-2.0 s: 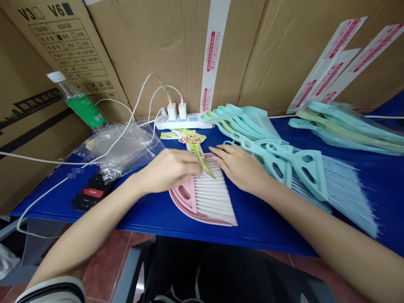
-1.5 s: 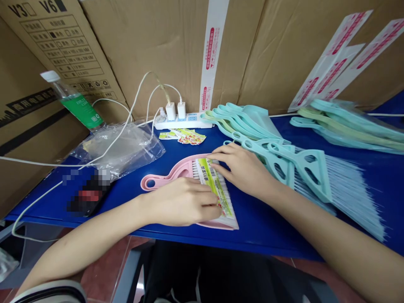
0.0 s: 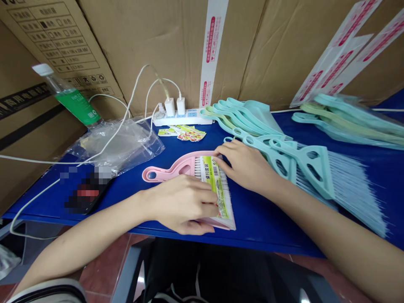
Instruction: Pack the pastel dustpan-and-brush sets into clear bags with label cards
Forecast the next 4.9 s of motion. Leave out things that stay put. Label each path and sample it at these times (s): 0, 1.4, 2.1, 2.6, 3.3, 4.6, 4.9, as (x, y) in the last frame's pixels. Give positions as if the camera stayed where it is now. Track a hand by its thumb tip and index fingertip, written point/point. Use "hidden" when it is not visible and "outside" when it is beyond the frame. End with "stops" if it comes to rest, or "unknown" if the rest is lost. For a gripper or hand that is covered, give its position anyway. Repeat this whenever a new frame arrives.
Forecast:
left hand: (212, 226)/(208, 215) (213, 224)/(209, 215) (212, 224)/(207, 213) (213, 220)/(207, 209) (213, 220)/(205, 209) (215, 217)/(209, 208) (216, 216)/(214, 205)
right hand: (214, 156)/(214, 161) (218, 155)/(217, 161) (218, 156)/(218, 163) (221, 157)/(220, 163) (222, 159)/(226, 164) (228, 156)/(226, 163) (231, 157)/(226, 162)

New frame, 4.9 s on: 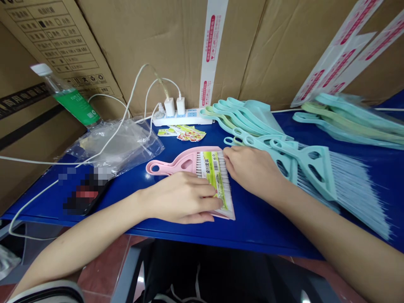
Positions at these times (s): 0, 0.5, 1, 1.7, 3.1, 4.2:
pink dustpan-and-brush set: (196, 167) (196, 167) (196, 168) (195, 179) (196, 178) (200, 170)
left hand: (216, 217)/(214, 206) (217, 217)/(214, 206) (216, 218)/(215, 208) (188, 212)/(203, 153) (181, 193)/(192, 140) (190, 182)/(196, 143)
right hand: (231, 157)/(226, 162) (230, 157)/(227, 161) (230, 156)/(228, 160) (230, 158)/(227, 161) (233, 156)/(227, 158) (203, 173)/(197, 154)

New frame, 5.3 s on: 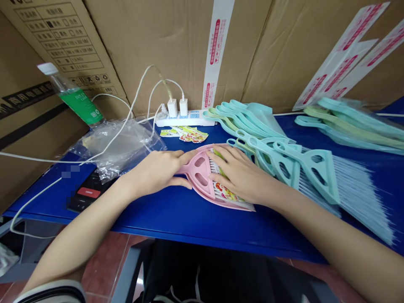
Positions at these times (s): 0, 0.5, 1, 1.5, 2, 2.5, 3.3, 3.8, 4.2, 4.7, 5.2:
pink dustpan-and-brush set: (206, 174) (208, 175) (203, 171) (202, 171) (202, 170) (203, 170) (204, 172) (195, 172) (199, 168) (202, 160) (200, 168)
yellow-green label card: (223, 184) (224, 185) (221, 159) (218, 156) (219, 155) (219, 155) (220, 170) (210, 171) (215, 167) (219, 157) (215, 166)
clear plastic bag: hidden (124, 149) (126, 150) (134, 154) (144, 159) (157, 176) (152, 171) (142, 168) (144, 169) (156, 168) (153, 165)
left hand: (190, 180)/(196, 151) (159, 155)/(157, 152) (159, 162)/(164, 163) (163, 152)/(158, 145) (155, 153)/(158, 139) (173, 165)/(184, 147) (177, 175)/(173, 171) (170, 168)/(164, 168) (169, 161)/(174, 155) (182, 158)/(191, 143) (180, 156)/(188, 139)
right hand: (206, 173)/(202, 154) (207, 174)/(199, 158) (199, 188)/(192, 177) (201, 200)/(203, 191) (201, 194)/(200, 186) (201, 193)/(198, 184) (216, 153)/(212, 134) (215, 156)/(225, 133) (219, 155)/(232, 124) (224, 148)/(240, 122) (219, 155)/(230, 127)

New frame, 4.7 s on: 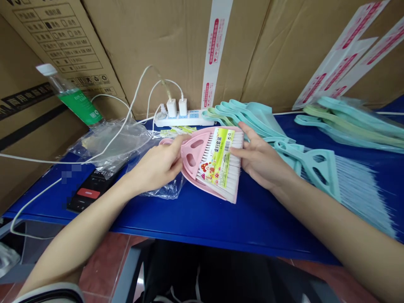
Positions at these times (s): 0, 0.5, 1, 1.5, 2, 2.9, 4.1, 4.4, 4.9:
pink dustpan-and-brush set: (201, 160) (200, 168) (202, 160) (203, 161) (199, 170) (193, 179) (191, 166) (190, 170) (181, 170)
yellow-green label card: (218, 157) (214, 166) (216, 158) (216, 159) (211, 167) (204, 173) (205, 163) (204, 168) (197, 168)
clear plastic bag: (155, 168) (152, 166) (157, 171) (158, 165) (165, 178) (168, 174) (164, 165) (164, 169) (167, 170)
left hand: (181, 158)/(190, 143) (179, 156)/(187, 139) (194, 172)/(185, 179) (184, 196)/(180, 206) (179, 161)/(167, 168) (182, 159)/(183, 164) (146, 157)/(150, 159) (150, 161)/(148, 167) (143, 155)/(141, 161)
right hand: (223, 148)/(239, 122) (219, 155)/(229, 127) (224, 150)/(234, 122) (222, 150)/(232, 122) (219, 155)/(227, 126) (211, 161)/(217, 136) (210, 157)/(223, 133) (208, 159)/(221, 137) (207, 160)/(220, 135)

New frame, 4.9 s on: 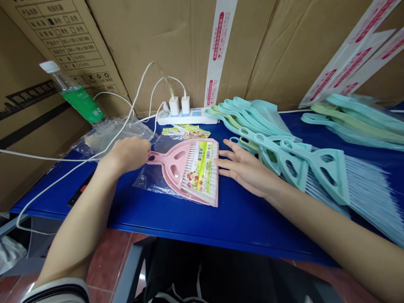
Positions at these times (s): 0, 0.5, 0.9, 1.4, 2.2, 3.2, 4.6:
pink dustpan-and-brush set: (184, 168) (178, 167) (179, 166) (179, 166) (167, 166) (185, 167) (183, 168)
yellow-green label card: (200, 167) (196, 163) (196, 162) (197, 162) (186, 162) (205, 164) (204, 165)
clear plastic bag: (169, 168) (175, 169) (176, 168) (176, 168) (179, 170) (196, 170) (195, 171)
left hand: (145, 153)/(144, 159) (139, 150)/(138, 155) (140, 148)/(138, 152) unknown
right hand: (210, 158)/(223, 134) (207, 168)/(201, 144) (203, 177)/(193, 166) (206, 174)/(194, 161) (206, 182)/(196, 165) (221, 172)/(204, 164) (221, 175)/(202, 170)

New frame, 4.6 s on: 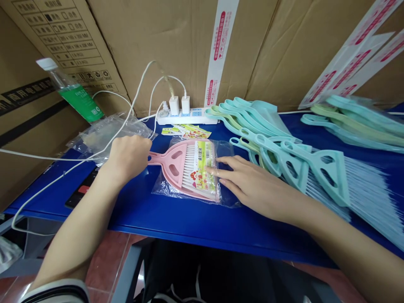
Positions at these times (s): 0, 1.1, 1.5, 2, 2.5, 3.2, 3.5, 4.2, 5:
pink dustpan-and-brush set: (183, 168) (183, 168) (183, 169) (183, 168) (183, 170) (190, 162) (189, 165) (198, 163) (198, 154)
yellow-green label card: (204, 166) (203, 166) (202, 167) (202, 168) (201, 169) (208, 165) (208, 172) (206, 175) (210, 168)
clear plastic bag: (196, 172) (196, 172) (196, 172) (197, 172) (194, 174) (198, 181) (198, 185) (206, 180) (205, 171)
left hand: (141, 151)/(143, 154) (140, 152)/(141, 154) (139, 152)/(142, 155) (139, 151)/(143, 155) (158, 151)/(161, 155) (198, 210)/(202, 220) (187, 212)/(188, 226) (174, 189)/(175, 207) (196, 184)/(197, 183)
right hand: (221, 175)/(202, 171) (222, 179)/(202, 172) (222, 172)/(205, 166) (214, 165)/(218, 172) (213, 161)/(220, 153) (222, 170)/(218, 160) (229, 161)/(230, 165) (239, 169)/(234, 168) (219, 176)/(230, 178)

